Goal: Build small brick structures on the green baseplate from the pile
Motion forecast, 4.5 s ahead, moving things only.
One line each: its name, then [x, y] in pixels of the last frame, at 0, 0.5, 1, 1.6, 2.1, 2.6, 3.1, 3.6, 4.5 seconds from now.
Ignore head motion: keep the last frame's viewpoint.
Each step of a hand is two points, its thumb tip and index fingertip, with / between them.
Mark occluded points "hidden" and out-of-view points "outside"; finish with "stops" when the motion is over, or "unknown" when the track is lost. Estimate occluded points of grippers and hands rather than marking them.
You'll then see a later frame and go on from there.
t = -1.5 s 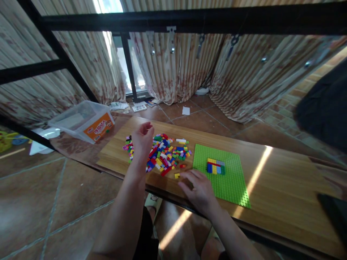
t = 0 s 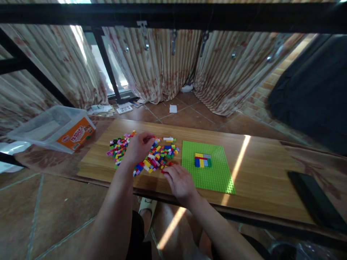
long yellow brick: hidden hidden hidden hidden [218, 159] [226, 167] [217, 165] [218, 164] [211, 173]
left hand: [155, 139]/[157, 138] [143, 143]/[147, 140] [161, 148]/[158, 147] [160, 145]/[162, 144] [203, 161]/[206, 162] [194, 159]/[196, 156] [197, 160]/[195, 154] [205, 162]/[196, 154] [201, 160]/[196, 152]
right hand: [165, 175]/[163, 174] [163, 174]/[162, 175] [170, 167]/[167, 168] [182, 162]/[179, 162] [207, 161]/[204, 158] [218, 168]/[214, 167] [213, 165]/[210, 166] [212, 165]/[210, 166] [219, 159]/[217, 159]

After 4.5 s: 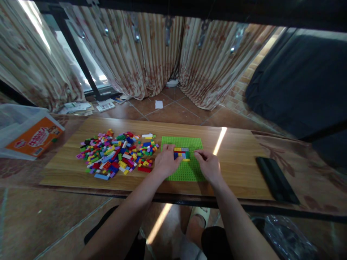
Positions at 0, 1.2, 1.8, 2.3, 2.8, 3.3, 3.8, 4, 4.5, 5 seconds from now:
left hand: [179, 157]/[174, 149] [173, 170]/[179, 150] [175, 169]/[182, 151] [176, 168]/[181, 152] [177, 168]/[184, 158] [178, 169]/[183, 159] [170, 161]/[175, 150] [159, 150]/[165, 143] [134, 141]/[137, 138] [141, 139]/[147, 134]
right hand: [195, 154]/[194, 154] [184, 170]/[180, 155] [186, 171]/[184, 157] [187, 170]/[184, 155] [186, 169]/[183, 158] [187, 168]/[184, 157] [194, 153]/[194, 150] [198, 149]/[196, 149] [162, 168]/[158, 168] [156, 176]/[151, 175]

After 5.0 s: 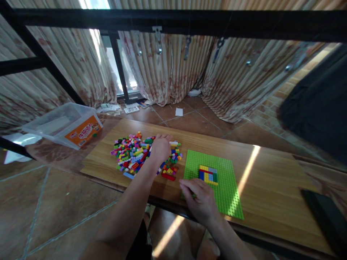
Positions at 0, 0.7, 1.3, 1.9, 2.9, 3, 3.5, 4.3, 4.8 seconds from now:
long white brick: [173, 143] [192, 151] [206, 166] [208, 179] [205, 182] [205, 182] [204, 182] [205, 182] [208, 183]
left hand: [168, 144]/[173, 139] [187, 153]/[192, 151] [200, 165]/[204, 167] [205, 178]/[205, 180] [198, 178]/[198, 181] [198, 178]/[198, 180] [201, 176]/[198, 178] [198, 180]/[202, 165] [204, 179]/[205, 160]
right hand: [184, 185]/[178, 183] [230, 165]/[226, 164] [224, 165]/[222, 161] [208, 181]/[204, 180] [210, 183]/[209, 184] [209, 183]/[210, 185] [209, 183]/[209, 184] [211, 181]/[212, 183] [211, 180]/[212, 183]

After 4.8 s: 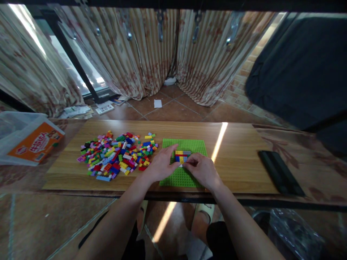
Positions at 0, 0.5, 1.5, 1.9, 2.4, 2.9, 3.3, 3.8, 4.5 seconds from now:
left hand: [179, 164]/[178, 146] [179, 164]/[179, 147] [178, 164]/[178, 148] [177, 165]/[177, 147] [169, 161]/[175, 147] [172, 162]/[175, 147] stops
right hand: [185, 163]/[187, 165] [186, 163]/[187, 165] [191, 159]/[191, 159] [192, 159]/[191, 159] [193, 159]/[192, 160] [196, 157]/[194, 159] [196, 157]/[194, 158] stops

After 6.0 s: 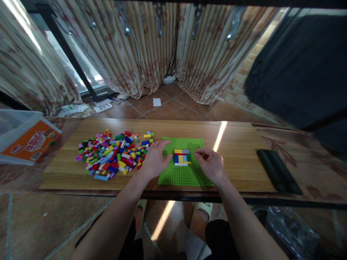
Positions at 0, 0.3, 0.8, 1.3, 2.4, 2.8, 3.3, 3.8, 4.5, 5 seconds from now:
left hand: [170, 156]/[171, 144] [176, 167]/[175, 147] [176, 168]/[176, 150] [176, 167]/[177, 150] [174, 166]/[177, 151] [176, 162]/[176, 151] [176, 163]/[176, 151] [175, 157]/[176, 149] [164, 145]/[164, 139] [130, 134]/[131, 130]
right hand: [196, 154]/[195, 155] [196, 154]/[194, 154] [194, 155]/[192, 155] [187, 167]/[188, 151] [184, 161]/[188, 151] [184, 161]/[188, 150] [183, 161]/[188, 150] [194, 150]/[194, 148] [191, 150]/[188, 149] [153, 168]/[152, 168]

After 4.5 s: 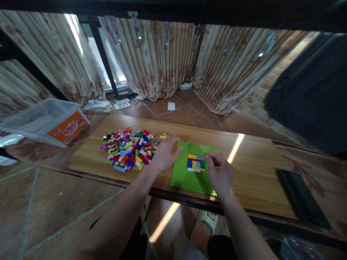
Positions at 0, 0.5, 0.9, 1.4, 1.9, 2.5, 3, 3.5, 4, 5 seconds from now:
small red-orange brick: hidden hidden hidden hidden hidden [163, 154] [169, 151] [170, 152] [169, 154] [179, 152]
left hand: [181, 148]/[181, 141] [151, 132]/[153, 129] [150, 134]/[151, 131] [151, 135]/[152, 133] [145, 134]/[147, 131] [152, 139]/[155, 137] [166, 151]/[171, 152] [171, 152]/[171, 154] [163, 144]/[160, 143] [180, 154]/[179, 150]
right hand: [207, 156]/[204, 155] [168, 168]/[165, 167] [155, 166]/[154, 165] [153, 163]/[152, 162] [163, 158]/[160, 155] [165, 155]/[163, 155] [168, 154]/[168, 150] [168, 155]/[167, 153] [169, 156]/[167, 153] [180, 157]/[178, 151]

